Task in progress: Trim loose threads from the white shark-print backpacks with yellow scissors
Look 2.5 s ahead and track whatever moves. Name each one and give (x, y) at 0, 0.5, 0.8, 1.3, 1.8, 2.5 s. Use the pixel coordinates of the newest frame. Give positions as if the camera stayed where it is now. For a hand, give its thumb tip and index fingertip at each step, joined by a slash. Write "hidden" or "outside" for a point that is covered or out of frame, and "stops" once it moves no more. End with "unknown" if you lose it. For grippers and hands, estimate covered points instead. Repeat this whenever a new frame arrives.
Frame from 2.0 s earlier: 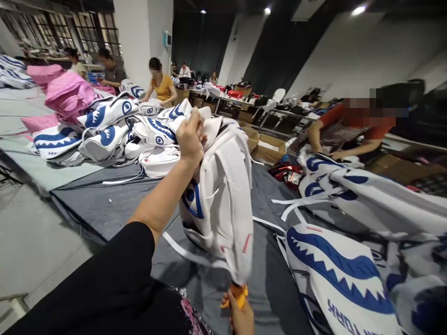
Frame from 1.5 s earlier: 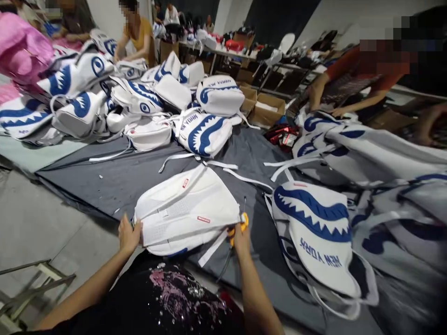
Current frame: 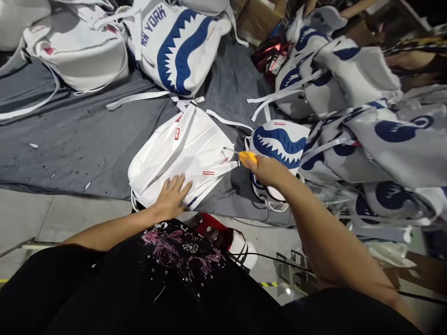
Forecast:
white shark-print backpack: (182, 158) (192, 157) (195, 153) (199, 146) (205, 140) (207, 142)
yellow air blow gun: (248, 159) (256, 183) (255, 178) (234, 209) (196, 200) (208, 191)
left hand: (224, 203)/(228, 179) (228, 174)/(230, 179) (242, 189)/(246, 176) (191, 165)/(195, 167) (205, 155)/(219, 166) (201, 156)/(220, 170)
right hand: (281, 163)/(286, 168) (293, 190)/(293, 196) (298, 181)/(303, 185) (270, 221)/(273, 224) (231, 218)/(235, 219) (240, 210)/(243, 212)

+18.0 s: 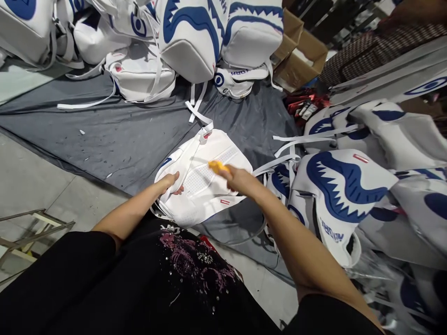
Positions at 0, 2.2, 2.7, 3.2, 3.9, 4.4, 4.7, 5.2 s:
white shark-print backpack: (203, 177) (217, 187) (214, 176) (211, 166) (219, 155) (221, 153) (224, 152) (230, 147)
yellow air blow gun: (219, 168) hidden hidden hidden (206, 221) (186, 233) (186, 220) (193, 238)
left hand: (218, 173)/(223, 185) (220, 165)/(221, 166) unknown

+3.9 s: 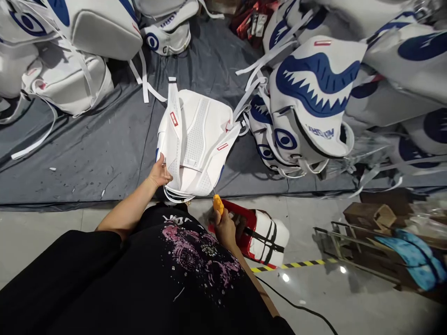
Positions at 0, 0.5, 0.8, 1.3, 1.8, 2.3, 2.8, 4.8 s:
white shark-print backpack: (196, 142) (197, 139) (198, 138) (199, 129) (194, 130) (215, 107) (188, 119) (188, 114)
yellow air blow gun: (218, 206) (206, 225) (200, 214) (215, 225) (221, 214) (247, 172) (227, 175) hidden
left hand: (201, 153)/(214, 159) (207, 152)/(216, 158) (207, 152)/(217, 158) (224, 184)/(223, 168) (220, 190)/(231, 177) (238, 141)/(239, 133) (237, 193)/(237, 180) (247, 129)/(235, 139)
right hand: (257, 213)/(258, 213) (247, 235)/(247, 229) (239, 224)/(241, 224) (251, 241)/(251, 234) (254, 236)/(249, 229) (278, 201)/(271, 202) (266, 185)/(260, 186) (257, 148)/(263, 148)

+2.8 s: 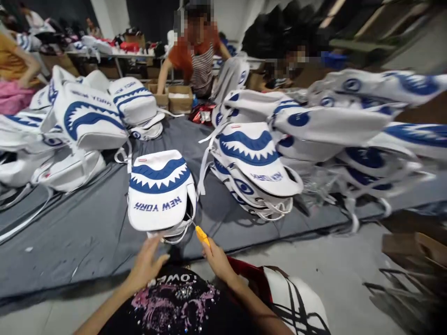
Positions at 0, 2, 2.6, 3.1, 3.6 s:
white shark-print backpack: (161, 191) (152, 191) (158, 196) (183, 180) (192, 166)
yellow air blow gun: (203, 237) hidden (197, 240) (174, 219) hidden
left hand: (209, 258)/(210, 242) (200, 195)/(195, 204) (202, 192)/(199, 199) (209, 218)/(204, 222) (198, 211)/(198, 213)
right hand: (242, 243)/(239, 245) (227, 205)/(234, 204) (231, 250)/(240, 252) (203, 240)/(209, 235) unknown

